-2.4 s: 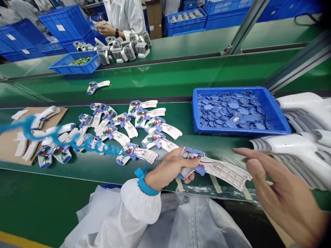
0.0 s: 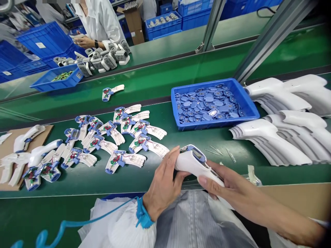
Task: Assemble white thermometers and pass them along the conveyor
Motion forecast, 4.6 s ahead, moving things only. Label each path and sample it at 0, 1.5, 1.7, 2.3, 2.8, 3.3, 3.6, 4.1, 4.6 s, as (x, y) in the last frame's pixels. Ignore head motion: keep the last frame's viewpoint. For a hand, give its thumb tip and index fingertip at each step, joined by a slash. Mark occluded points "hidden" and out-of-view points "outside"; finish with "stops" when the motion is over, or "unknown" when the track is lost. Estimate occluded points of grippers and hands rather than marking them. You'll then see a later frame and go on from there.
thermometer body with electronics: (199, 160) (195, 158) (192, 157) (191, 154) (199, 177) (195, 176) (184, 161) (184, 155) hidden
white thermometer cover shell: (195, 167) (193, 164) (191, 163) (192, 162) (195, 182) (191, 181) (183, 166) hidden hidden
left hand: (185, 170)/(182, 150) (192, 167)/(186, 159) (196, 169)/(188, 160) (199, 165)/(184, 163) (184, 182)/(179, 163) (184, 179)/(179, 163) (195, 169)/(191, 159) (193, 165)/(184, 155) (195, 165)/(187, 155)
right hand: (197, 180)/(191, 171) (203, 173)/(194, 155) (196, 166)/(190, 154) (199, 141)/(194, 161) (205, 179)/(195, 179) (198, 193)/(188, 171) (179, 140)/(192, 158) (183, 133)/(190, 157) (188, 132)/(190, 157)

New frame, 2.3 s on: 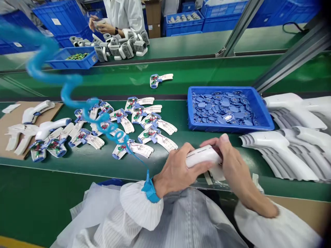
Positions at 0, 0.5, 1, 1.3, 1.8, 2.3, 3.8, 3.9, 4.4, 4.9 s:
thermometer body with electronics: (204, 152) (208, 175) (203, 174) (196, 157) (197, 152) hidden (185, 157) (184, 158) (170, 83) (165, 86)
white thermometer cover shell: (204, 159) (203, 179) (199, 177) (195, 162) hidden hidden (184, 158) (184, 160) (169, 84) (165, 86)
left hand: (213, 163)/(194, 160) (193, 177)/(189, 159) (193, 174)/(187, 160) (205, 167)/(200, 158) (202, 163)/(193, 152) (204, 164)/(195, 154) (171, 166)/(178, 157) (171, 167)/(178, 158) (181, 83)/(170, 82) (186, 76)/(175, 85)
right hand: (217, 140)/(204, 159) (214, 177)/(201, 177) (205, 190)/(195, 169) (199, 135)/(207, 155) (206, 129)/(205, 153) (210, 129)/(205, 154) unknown

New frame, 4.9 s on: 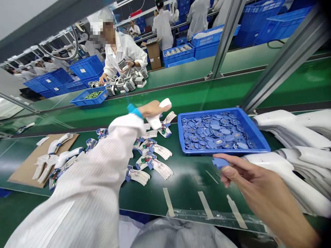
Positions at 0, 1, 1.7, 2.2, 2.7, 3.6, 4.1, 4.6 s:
thermometer body with electronics: (157, 114) (200, 180) (202, 204) (185, 202) (138, 110) stops
white thermometer cover shell: (156, 116) (200, 186) (202, 208) (183, 204) (137, 110) stops
thermometer body with electronics: (167, 125) (167, 125) (167, 125) (167, 125) (164, 127) (195, 183) (199, 184) (190, 183)
small blue oval cap: (220, 163) hidden hidden (182, 194) hidden hidden hidden hidden
left hand: (172, 107)/(165, 114) (207, 191)/(206, 180) (197, 180)/(188, 192) (180, 166)/(171, 184) unknown
right hand: (217, 164)/(212, 157) (204, 186)/(198, 171) (201, 202)/(201, 204) (185, 207)/(186, 212) (168, 121)/(165, 119) (218, 175)/(221, 181) unknown

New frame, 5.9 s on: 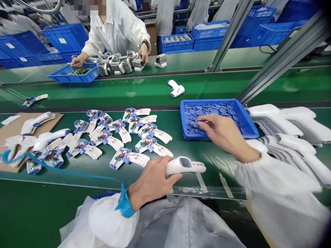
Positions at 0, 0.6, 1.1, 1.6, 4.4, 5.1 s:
thermometer body with electronics: (185, 164) (179, 160) (184, 140) (196, 156) (149, 83) (149, 83)
white thermometer cover shell: (182, 169) (176, 160) (185, 144) (197, 160) (149, 82) (149, 82)
thermometer body with electronics: (35, 101) (35, 101) (35, 101) (35, 101) (97, 98) (214, 150)
left hand: (181, 174)/(176, 166) (184, 148)/(180, 153) (190, 148)/(186, 138) (201, 160)/(195, 159) (88, 101)/(83, 103) (183, 172)/(182, 177)
right hand: (195, 125)/(193, 127) (203, 118)/(198, 120) (202, 134)/(193, 135) (208, 156)/(202, 151) (170, 136)/(165, 138) (222, 145)/(198, 154)

